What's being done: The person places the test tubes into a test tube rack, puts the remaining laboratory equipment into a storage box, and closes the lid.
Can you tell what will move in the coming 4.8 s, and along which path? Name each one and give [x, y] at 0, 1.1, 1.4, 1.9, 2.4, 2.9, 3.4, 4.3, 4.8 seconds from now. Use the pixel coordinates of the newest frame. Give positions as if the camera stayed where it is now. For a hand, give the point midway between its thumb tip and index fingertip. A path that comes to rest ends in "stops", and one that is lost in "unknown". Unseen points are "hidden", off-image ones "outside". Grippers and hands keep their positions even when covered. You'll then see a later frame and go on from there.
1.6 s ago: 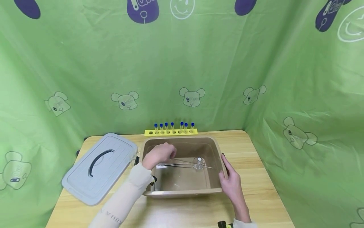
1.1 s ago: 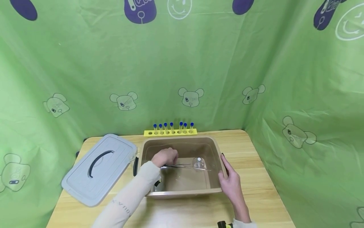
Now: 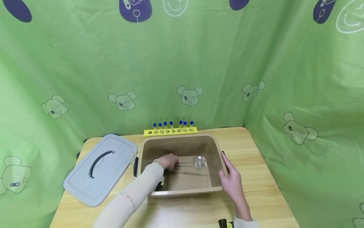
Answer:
left hand: [181, 167] [181, 166] [184, 157] [158, 136] [141, 146] [142, 153] [143, 154] stops

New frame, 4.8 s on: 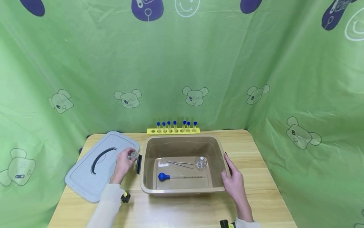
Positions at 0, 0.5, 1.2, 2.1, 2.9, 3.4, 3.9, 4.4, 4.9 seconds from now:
small glass beaker: [133, 155] [131, 153] [127, 144] [134, 137] [153, 139] [172, 149] [176, 162] [177, 168] [179, 169]
left hand: [145, 154] [142, 150] [140, 140] [146, 133] [164, 136] [182, 146] [186, 158] [187, 162] [188, 163]

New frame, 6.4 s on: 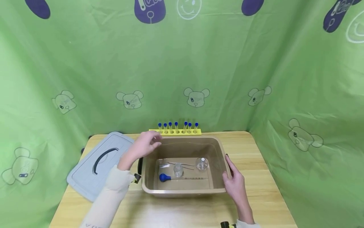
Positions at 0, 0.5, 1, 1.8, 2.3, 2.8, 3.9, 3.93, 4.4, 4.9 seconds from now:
small clear glass flask: [141, 151] [141, 151] [141, 151] [140, 149] [141, 149] [137, 146] [145, 136] [146, 136] [162, 143] [171, 152]
left hand: [170, 142] [145, 139] [148, 142] [153, 147] [153, 148] [148, 143] [159, 134] [160, 134] [175, 141] [182, 152]

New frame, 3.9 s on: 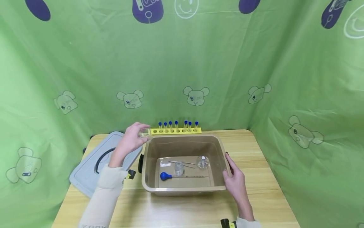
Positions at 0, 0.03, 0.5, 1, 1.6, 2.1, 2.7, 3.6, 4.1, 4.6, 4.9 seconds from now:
small clear glass flask: [144, 135] [146, 135] [162, 142] [171, 151] [169, 159] [169, 163] [170, 166] [170, 167] [167, 166] stops
left hand: [159, 133] [160, 133] [175, 140] [182, 151] [179, 158] [179, 161] [180, 162] [179, 165] [182, 157] [166, 137] [138, 135]

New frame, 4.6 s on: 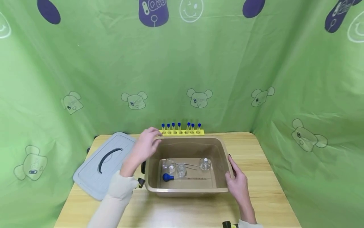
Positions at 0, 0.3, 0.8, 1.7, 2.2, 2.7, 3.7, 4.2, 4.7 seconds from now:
grey box lid with black handle: [110, 165] [110, 165] [110, 165] [109, 165] [109, 165] [109, 165] [109, 166] [109, 168] [105, 172]
left hand: [169, 138] [141, 135] [109, 158] [108, 165] [110, 162] [113, 160] [112, 162] [113, 161] [109, 163]

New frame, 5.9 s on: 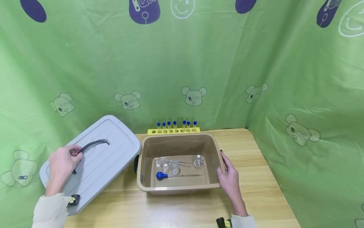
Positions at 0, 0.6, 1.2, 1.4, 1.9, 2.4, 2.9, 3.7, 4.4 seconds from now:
grey box lid with black handle: [93, 163] [118, 157] [148, 153] [155, 154] [168, 156] [174, 157] [177, 158] [177, 161] [176, 161]
brown plastic storage box: [180, 163] [176, 164] [176, 167] [177, 168] [177, 172] stops
left hand: [92, 151] [117, 142] [147, 137] [153, 138] [167, 139] [174, 141] [178, 142] stops

